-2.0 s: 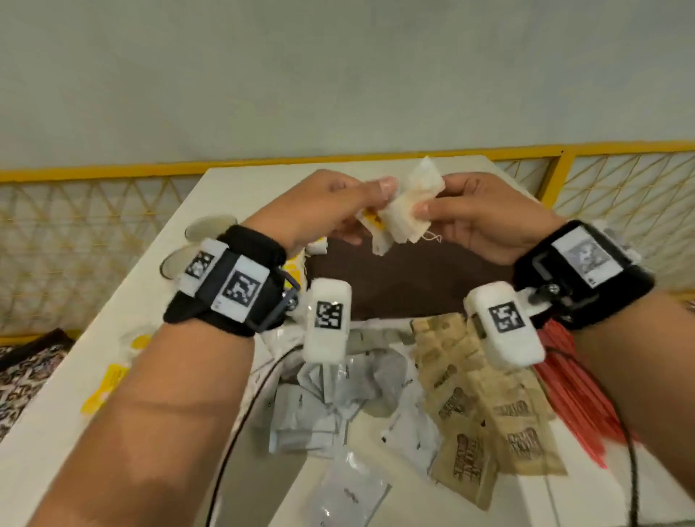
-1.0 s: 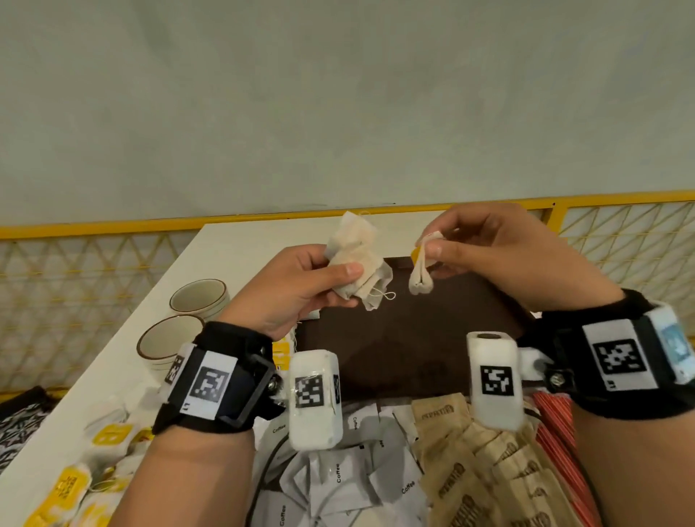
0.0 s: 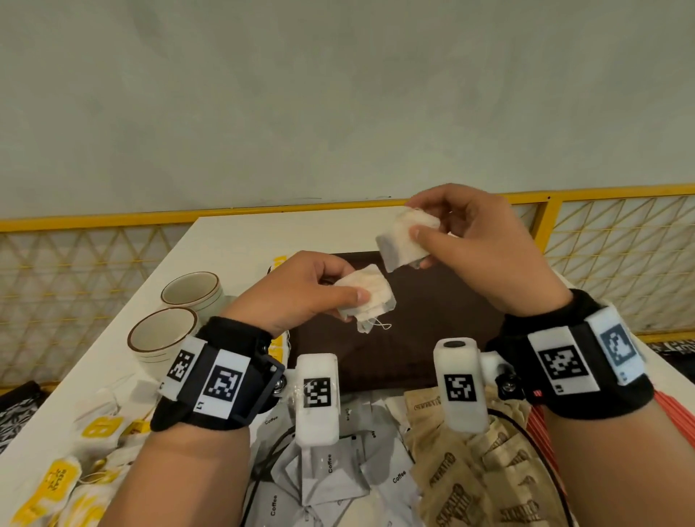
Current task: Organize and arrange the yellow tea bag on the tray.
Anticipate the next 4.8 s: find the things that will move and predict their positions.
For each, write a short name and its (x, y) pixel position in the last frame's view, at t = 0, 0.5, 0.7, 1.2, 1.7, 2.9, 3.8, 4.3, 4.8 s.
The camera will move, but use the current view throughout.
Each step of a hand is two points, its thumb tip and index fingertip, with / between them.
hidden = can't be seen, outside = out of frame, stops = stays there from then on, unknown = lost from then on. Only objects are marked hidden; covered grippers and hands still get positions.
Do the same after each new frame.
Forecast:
bunch of yellow-tagged tea bags: (367, 294) (341, 273) (343, 276) (363, 295) (372, 323) (376, 258) (407, 287) (396, 336) (375, 313)
yellow-tagged tea bag: hidden hidden hidden hidden hidden (358, 292) (347, 280) (354, 288) (355, 285)
left hand: (366, 295)/(368, 294) (338, 273)/(344, 274) (338, 275)/(346, 276) (360, 295)/(362, 289) (365, 304)/(393, 285) (357, 273)/(359, 272) (332, 275)/(341, 274) (349, 279)/(350, 279) (365, 271)/(368, 273)
right hand: (415, 231)/(403, 206) (414, 250)/(406, 235) (413, 248)/(410, 238) (383, 294)/(379, 290) (383, 322)/(371, 313) (407, 231)/(406, 222) (406, 268)/(405, 259) (390, 310)/(385, 299) (367, 290)/(364, 282)

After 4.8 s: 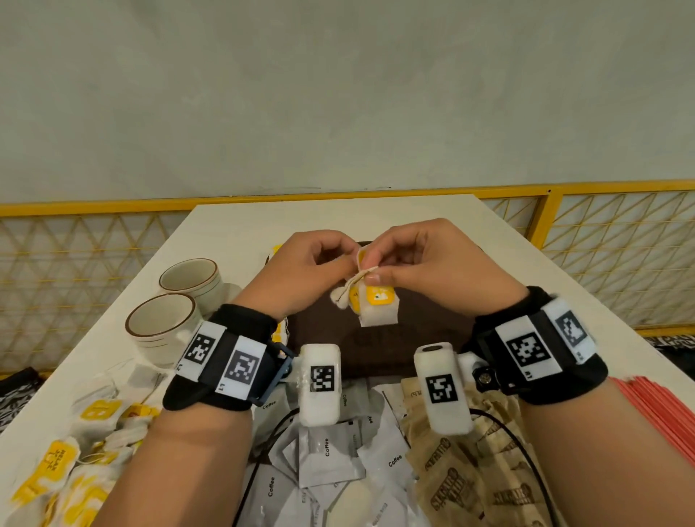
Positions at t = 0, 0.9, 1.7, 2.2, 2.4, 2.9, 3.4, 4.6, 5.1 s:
bunch of yellow-tagged tea bags: (374, 300) (385, 304) (387, 282) (387, 273) (379, 268) (374, 273) (399, 271) (303, 305) (303, 304)
yellow-tagged tea bag: (354, 272) (353, 298) (357, 288) (356, 279) (355, 276) (354, 267) (346, 263) (301, 284) hidden
left hand: (364, 258)/(367, 260) (368, 282)/(366, 285) (368, 261)/(372, 269) (374, 258)/(384, 263) (364, 258)/(372, 263) (359, 247)/(366, 251) (341, 256)/(347, 225) (295, 284)/(303, 278) (304, 295)/(296, 292)
right hand: (366, 277)/(363, 268) (372, 285)/(362, 271) (394, 258)/(390, 229) (389, 243)/(393, 220) (384, 254)/(385, 232) (380, 267)/(374, 229) (400, 262)/(393, 245) (328, 307)/(323, 297) (319, 296)/(314, 296)

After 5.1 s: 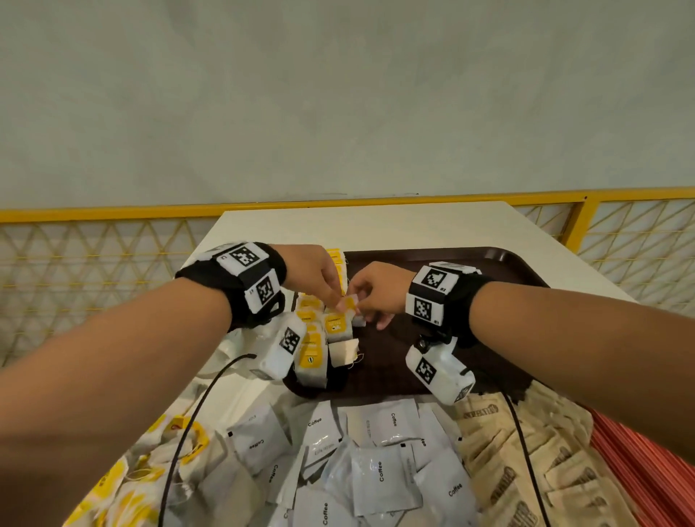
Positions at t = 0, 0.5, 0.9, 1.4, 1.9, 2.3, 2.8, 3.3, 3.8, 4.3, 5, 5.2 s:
yellow-tagged tea bag: (344, 352) (344, 352) (344, 352) (344, 352) (344, 352) (344, 352) (344, 352) (344, 352) (344, 352) (337, 368) (341, 354) (342, 351)
left hand: (345, 307)/(335, 303) (344, 313)/(342, 310) (337, 313)/(340, 315) (328, 300)/(329, 298) (329, 291)/(324, 286) (337, 289)/(328, 290) (334, 283)/(320, 280) (332, 299)/(326, 294) (335, 308)/(330, 306) (326, 296)/(338, 298) (337, 321)/(330, 316) (333, 322)/(332, 322)
right hand: (358, 308)/(353, 307) (360, 304)/(357, 303) (353, 317)/(344, 317) (369, 310)/(363, 308) (353, 300)/(350, 303) (349, 306)/(345, 295) (357, 307)/(354, 298) (344, 332)/(358, 325) (358, 335)/(352, 316) (338, 366)/(332, 362) (359, 336)/(358, 327) (358, 350)/(342, 351)

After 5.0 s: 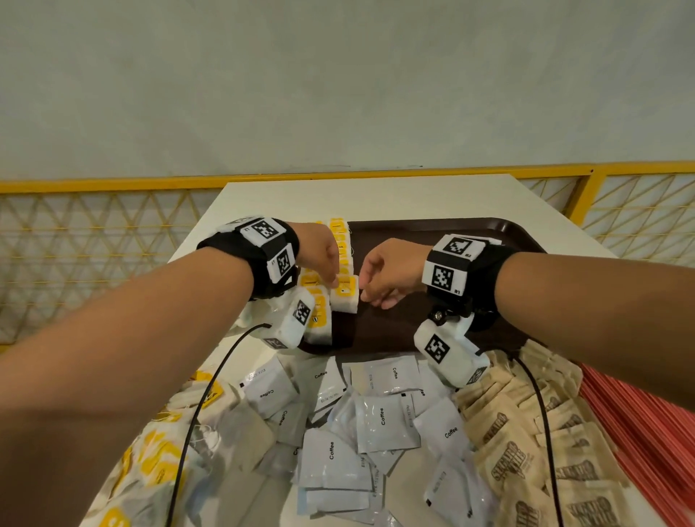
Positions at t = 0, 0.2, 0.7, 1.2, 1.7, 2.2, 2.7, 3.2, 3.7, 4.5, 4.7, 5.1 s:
yellow-tagged tea bag: (347, 309) (348, 308) (349, 303) (350, 298) (346, 297) (342, 296) hidden hidden hidden hidden hidden hidden
small stack of yellow-tagged tea bags: hidden hidden hidden hidden hidden hidden hidden (147, 397) (141, 397) (256, 319) (328, 295) (393, 299)
handful of tea bags with tangled strings: hidden hidden hidden hidden hidden hidden hidden hidden (224, 380) (359, 319) (390, 321) (439, 324)
left hand: (342, 285)/(335, 280) (339, 286)/(337, 285) (336, 261)/(341, 258) (332, 269)/(342, 264) (349, 273)/(341, 276) (341, 284)/(339, 281) (309, 260)/(305, 261) (142, 448)/(175, 389) (152, 384)/(154, 373) (260, 307)/(264, 288) (327, 287)/(332, 267) (390, 291)/(398, 281)
right hand: (363, 298)/(362, 289) (363, 311)/(347, 312) (363, 293)/(365, 282) (358, 303)/(353, 280) (364, 295)/(354, 285) (357, 314)/(347, 317) (331, 314)/(325, 315) (238, 458)/(175, 400) (216, 387)/(215, 362) (372, 306)/(339, 305) (392, 270)/(371, 297) (421, 274)/(388, 302)

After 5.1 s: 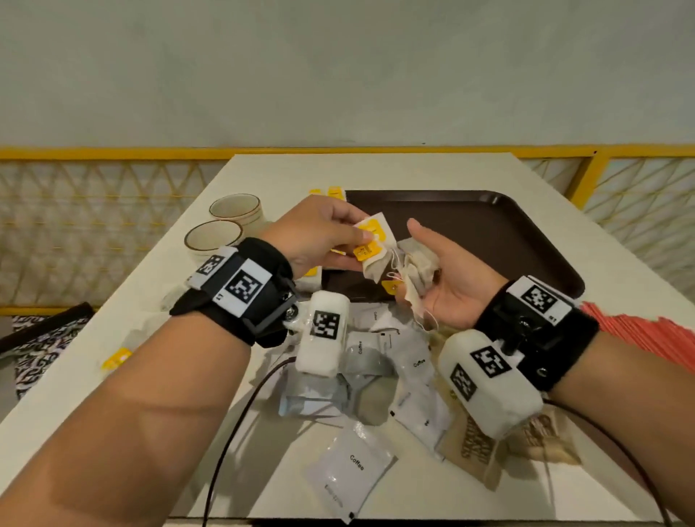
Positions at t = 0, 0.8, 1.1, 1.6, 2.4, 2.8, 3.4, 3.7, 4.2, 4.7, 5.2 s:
small stack of yellow-tagged tea bags: (374, 243) (386, 246) (396, 193) (406, 161) (408, 149) (408, 155) (397, 161) (397, 200) (401, 186) (399, 178) (395, 178)
handful of tea bags with tangled strings: (416, 271) (455, 218) (452, 209) (448, 167) (451, 150) (451, 159) (449, 162) (439, 182) (472, 172) (431, 184) (442, 177)
left hand: (372, 238)/(380, 229) (381, 242)/(384, 234) (394, 185)/(389, 183) (395, 156)/(389, 158) (395, 149)/(399, 134) (385, 156)/(397, 143) (396, 158)/(391, 118) (397, 177)/(413, 187) (400, 176)/(412, 171) (391, 171)/(415, 154) (392, 171)/(388, 143)
right hand: (400, 222)/(373, 253) (426, 213)/(421, 213) (422, 206)/(416, 204) (414, 158)/(413, 156) (413, 153)/(408, 149) (416, 160)/(410, 160) (422, 154)/(417, 159) (444, 152)/(440, 151) (471, 144)/(470, 144) (400, 176)/(393, 184) (406, 172)/(412, 180)

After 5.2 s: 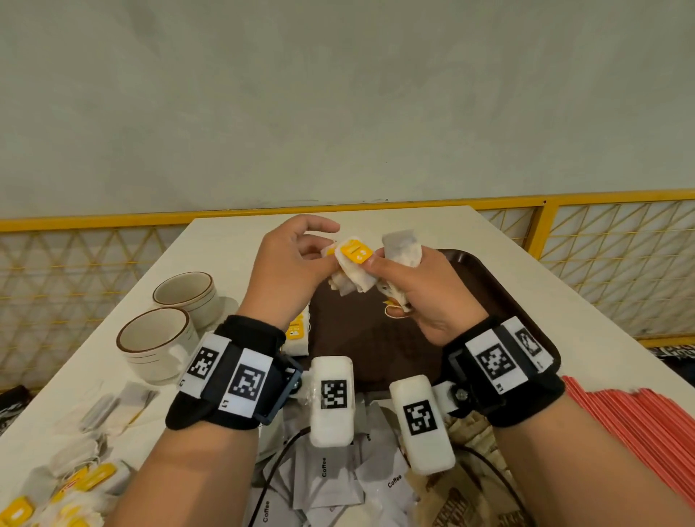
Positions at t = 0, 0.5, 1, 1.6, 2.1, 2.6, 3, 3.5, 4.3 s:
small stack of yellow-tagged tea bags: (351, 264) (353, 271) (357, 269) (371, 259) (366, 282) (335, 273) (341, 264) (367, 278) (361, 282)
handful of tea bags with tangled strings: (400, 261) (392, 262) (397, 261) (411, 255) (396, 303) (407, 269) (424, 279) (411, 282) (395, 295)
left hand: (348, 255)/(341, 227) (349, 254)/(357, 245) (349, 250)/(355, 212) (370, 255)/(380, 237) (380, 263)/(384, 272) (342, 248)/(350, 255) (343, 262)/(344, 217) (355, 272)/(367, 236) (380, 288)/(384, 274)
right hand: (362, 256)/(369, 264) (355, 266)/(365, 264) (370, 249)/(363, 254) (379, 240)/(374, 245) (375, 268)/(355, 249) (369, 270)/(359, 259) (387, 256)/(383, 251) (367, 263)/(369, 251) (383, 261)/(369, 256)

